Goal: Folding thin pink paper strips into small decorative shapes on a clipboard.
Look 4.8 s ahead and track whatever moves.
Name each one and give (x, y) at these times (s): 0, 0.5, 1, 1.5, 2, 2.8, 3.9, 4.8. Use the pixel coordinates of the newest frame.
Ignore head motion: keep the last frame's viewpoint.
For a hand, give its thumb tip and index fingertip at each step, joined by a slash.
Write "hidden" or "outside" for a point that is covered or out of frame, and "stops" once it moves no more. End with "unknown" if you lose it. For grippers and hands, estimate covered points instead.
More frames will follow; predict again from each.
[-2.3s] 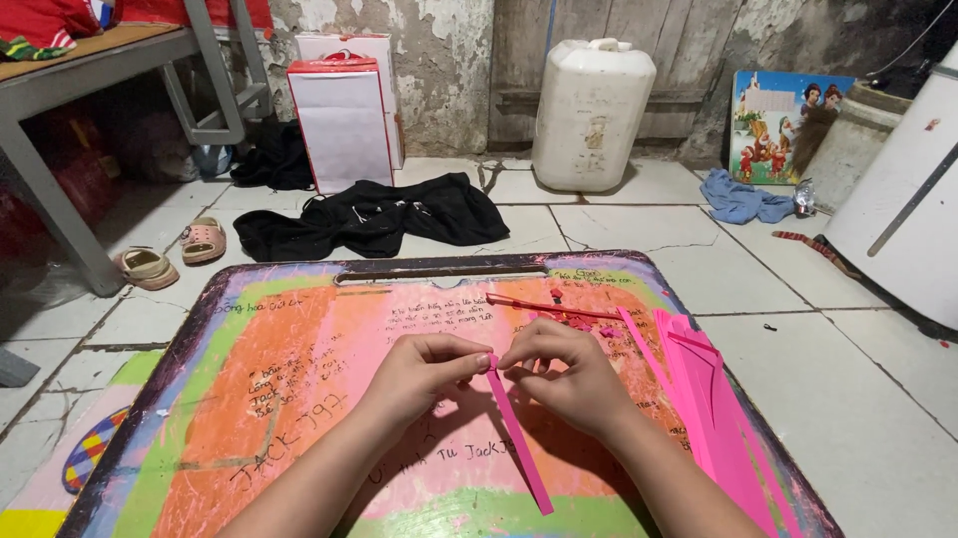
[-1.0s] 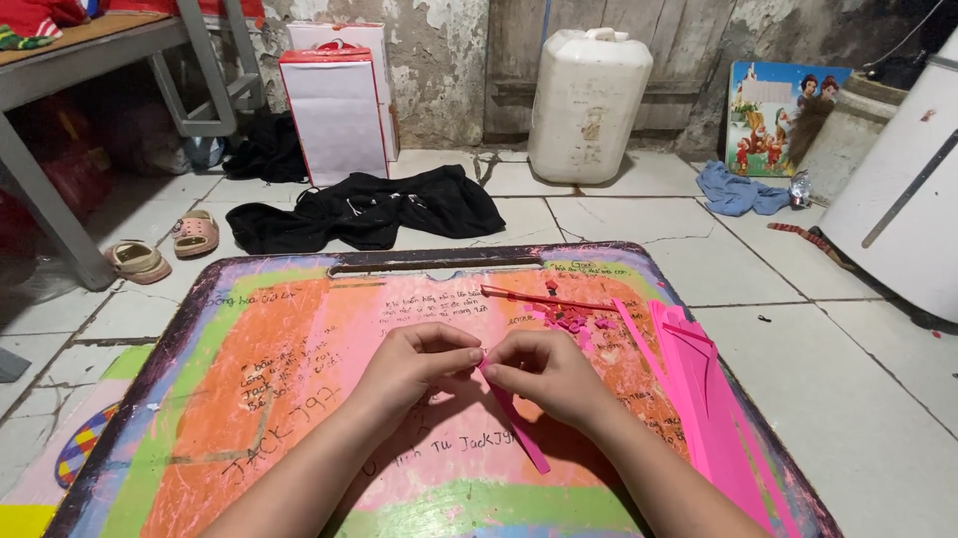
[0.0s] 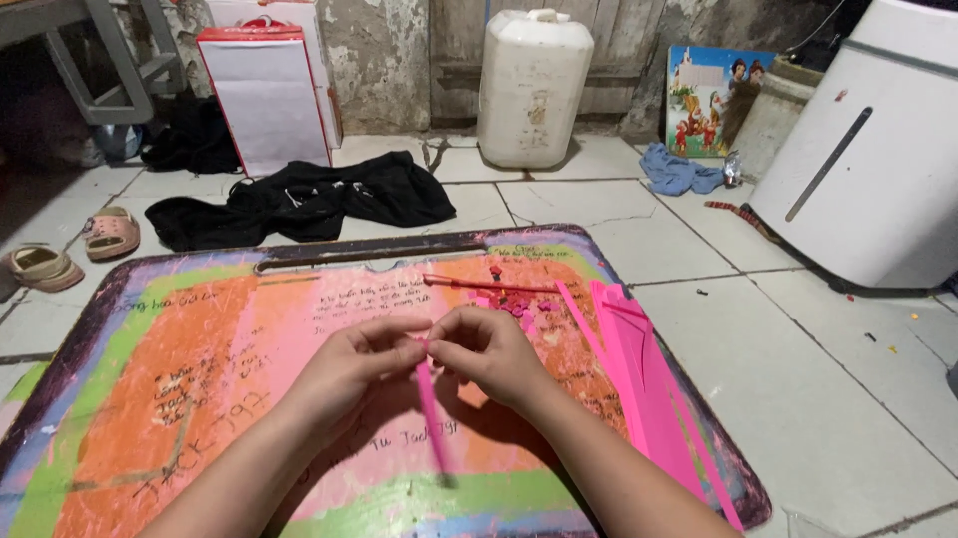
pink paper strip folded into a small star: (431, 409) (450, 408) (450, 405) (441, 394) (458, 387) (400, 378) (443, 402) (450, 376)
left hand: (428, 346)/(433, 329) (424, 374)/(425, 351) (417, 361)/(419, 352) (409, 348)/(418, 345) (416, 358)/(421, 351) (423, 349)/(428, 338) (422, 369)/(429, 368) (419, 359)/(425, 365)
right hand: (435, 350)/(430, 348) (437, 361)/(436, 361) (439, 361)/(438, 358) (439, 372)/(426, 359) (431, 364)/(426, 358) (437, 365)/(434, 354) (444, 369)/(441, 370) (436, 361)/(435, 365)

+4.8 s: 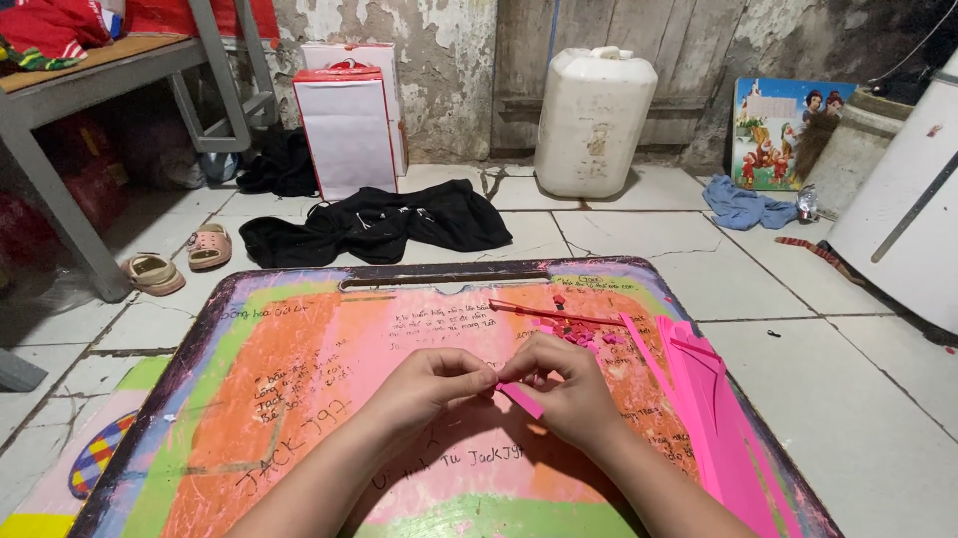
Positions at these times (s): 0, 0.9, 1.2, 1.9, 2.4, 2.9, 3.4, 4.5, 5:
pink paper strip folded into a small star: (518, 398) (493, 373) (493, 402) (481, 380) (496, 394) (508, 416) (496, 383) (503, 362) (500, 356)
left hand: (489, 378)/(494, 384) (489, 372)/(485, 362) (497, 376)/(494, 366) (480, 357)/(487, 369) (488, 376)/(485, 355) (496, 410)/(501, 387) (483, 370)/(487, 367) (490, 369)/(495, 369) (485, 364)/(496, 359)
right hand: (504, 382)/(504, 385) (501, 386)/(502, 366) (505, 380)/(504, 376) (503, 378)/(500, 371) (504, 375)/(504, 378) (507, 395)/(511, 400) (523, 386)/(510, 383) (505, 366)/(505, 365) (501, 366)/(505, 366)

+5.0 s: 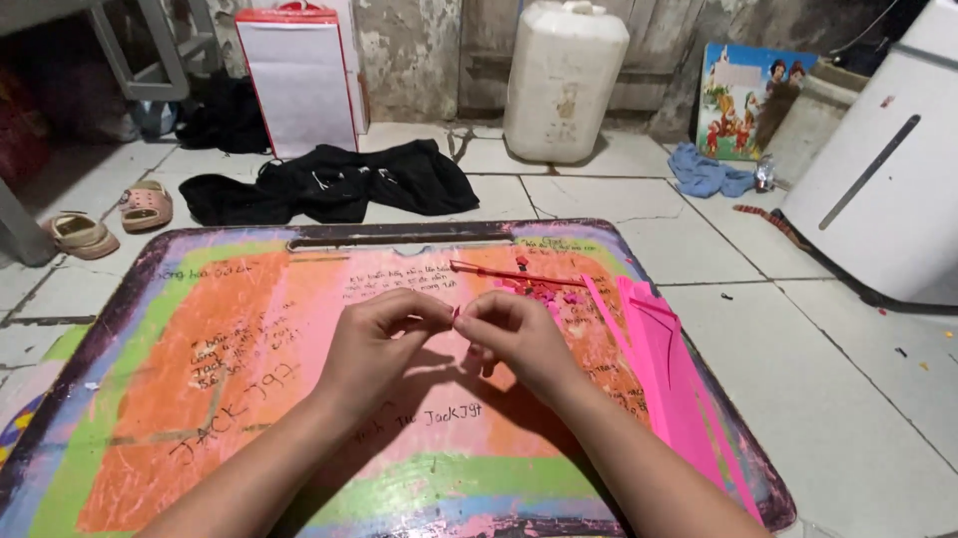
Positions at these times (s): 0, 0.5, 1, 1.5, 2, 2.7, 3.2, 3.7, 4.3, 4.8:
pink paper strip folded into a small star: (455, 315) (455, 324) (455, 316) (453, 315) (449, 317) (455, 317) (452, 324) (451, 331) (451, 329) (443, 341)
left hand: (440, 323)/(450, 317) (450, 332)/(454, 293) (455, 323)/(443, 272) (459, 323)/(443, 271) (455, 326)/(444, 278) (444, 330)/(439, 284) (448, 339)/(454, 299) (446, 345)/(450, 328) (444, 346)/(451, 326) (438, 346)/(435, 332)
right hand: (457, 326)/(461, 325) (462, 328)/(458, 334) (467, 311)/(458, 323) (468, 312)/(458, 321) (458, 311)/(452, 322) (476, 308)/(458, 322) (465, 327)/(465, 339) (462, 343)/(453, 337) (458, 330)/(453, 324) (454, 337)/(450, 333)

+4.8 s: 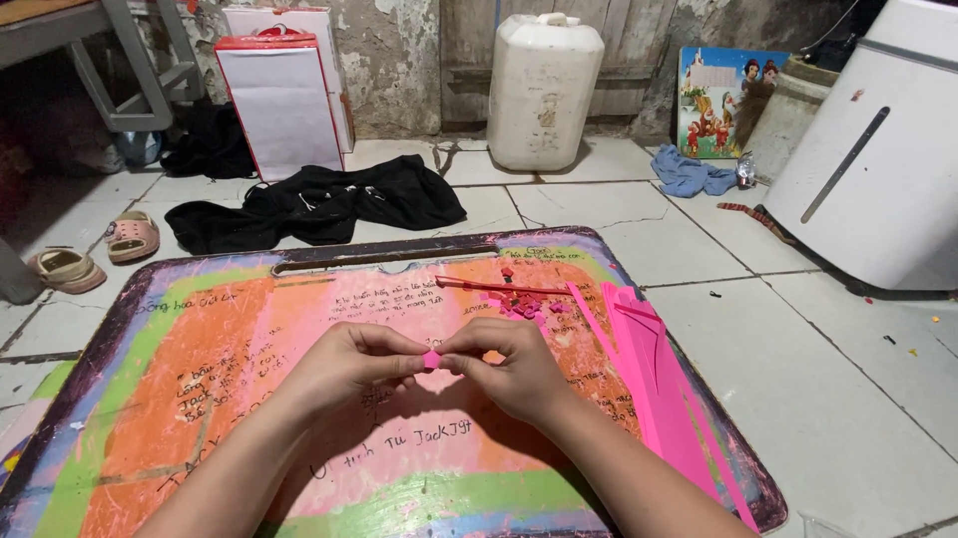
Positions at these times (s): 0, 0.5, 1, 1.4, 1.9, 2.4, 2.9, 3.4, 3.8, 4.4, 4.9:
pink paper strip folded into a small star: (431, 360) (435, 358) (440, 355) (441, 355) (442, 355) (438, 353) (429, 340) (428, 351) (420, 369) (425, 356) (433, 343)
left hand: (427, 365)/(424, 351) (424, 366)/(423, 351) (431, 363)/(431, 348) (432, 365)/(432, 351) (433, 363)/(433, 350) (429, 360)/(429, 348) (417, 344)/(422, 330) (419, 352)/(425, 346) (414, 362)/(416, 356) (416, 359)/(421, 352) (421, 350)/(431, 343)
right hand: (441, 356)/(437, 353) (444, 359)/(439, 354) (449, 356)/(446, 351) (451, 355)/(448, 352) (450, 354)/(449, 351) (444, 349)/(441, 352) (444, 347)/(443, 344) (440, 361)/(438, 356) (436, 377)/(437, 376) (434, 356)/(436, 359) (439, 357)/(441, 356)

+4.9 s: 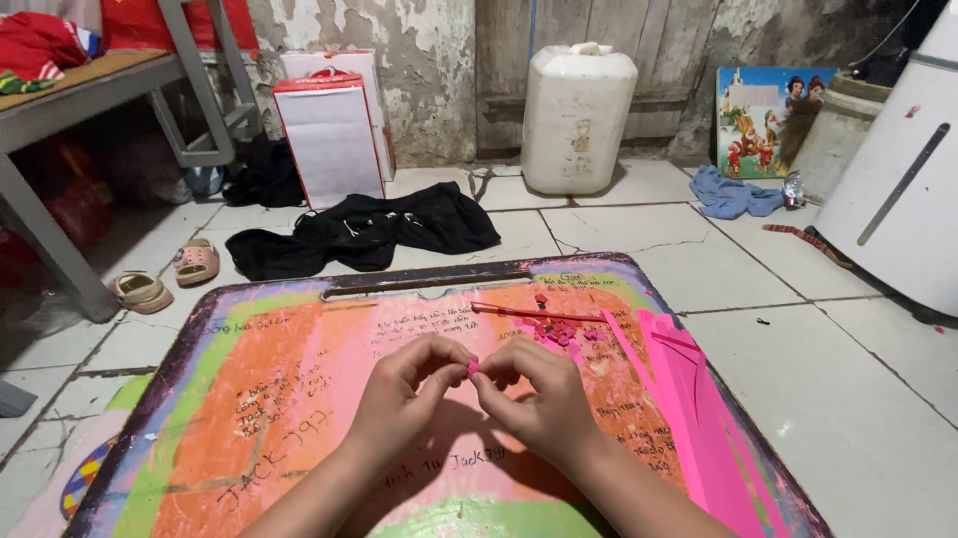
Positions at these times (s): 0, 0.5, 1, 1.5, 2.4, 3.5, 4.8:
long pink paper strip: hidden hidden (686, 389) (676, 388) (498, 437) (487, 476) (474, 452)
left hand: (460, 374)/(470, 368) (461, 378)/(474, 353) outside/(523, 482) outside (497, 421)/(487, 400) (470, 389)/(473, 377) (460, 366)/(467, 363)
right hand: (479, 382)/(481, 381) (482, 387)/(474, 380) (674, 337)/(684, 328) (655, 338)/(651, 338) (481, 368)/(486, 363) (478, 377)/(480, 369) (476, 381)/(473, 377)

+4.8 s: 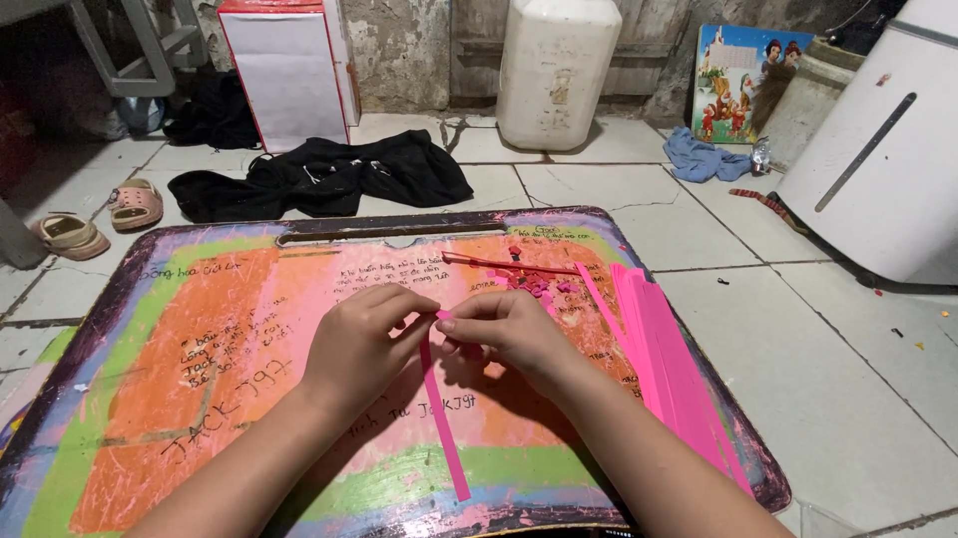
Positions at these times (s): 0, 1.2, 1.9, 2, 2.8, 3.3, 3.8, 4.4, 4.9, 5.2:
long pink paper strip: (439, 403) (468, 405) (479, 376) (436, 332) (501, 369) (507, 382) (482, 382) (425, 396) stops
left hand: (426, 318)/(433, 315) (442, 324)/(439, 315) (425, 313)/(431, 327) (426, 315)/(433, 325) (436, 319)/(435, 306) (445, 327)/(439, 304) (432, 307)/(431, 292) (440, 314)/(440, 307) (445, 329)/(441, 291) (446, 339)/(444, 289)
right hand: (442, 333)/(439, 329) (447, 315)/(437, 315) (447, 342)/(437, 295) (448, 344)/(437, 314) (452, 322)/(456, 316) (450, 309)/(444, 286) (442, 321)/(441, 284) (450, 310)/(448, 305) (465, 296)/(458, 300) (476, 287)/(469, 292)

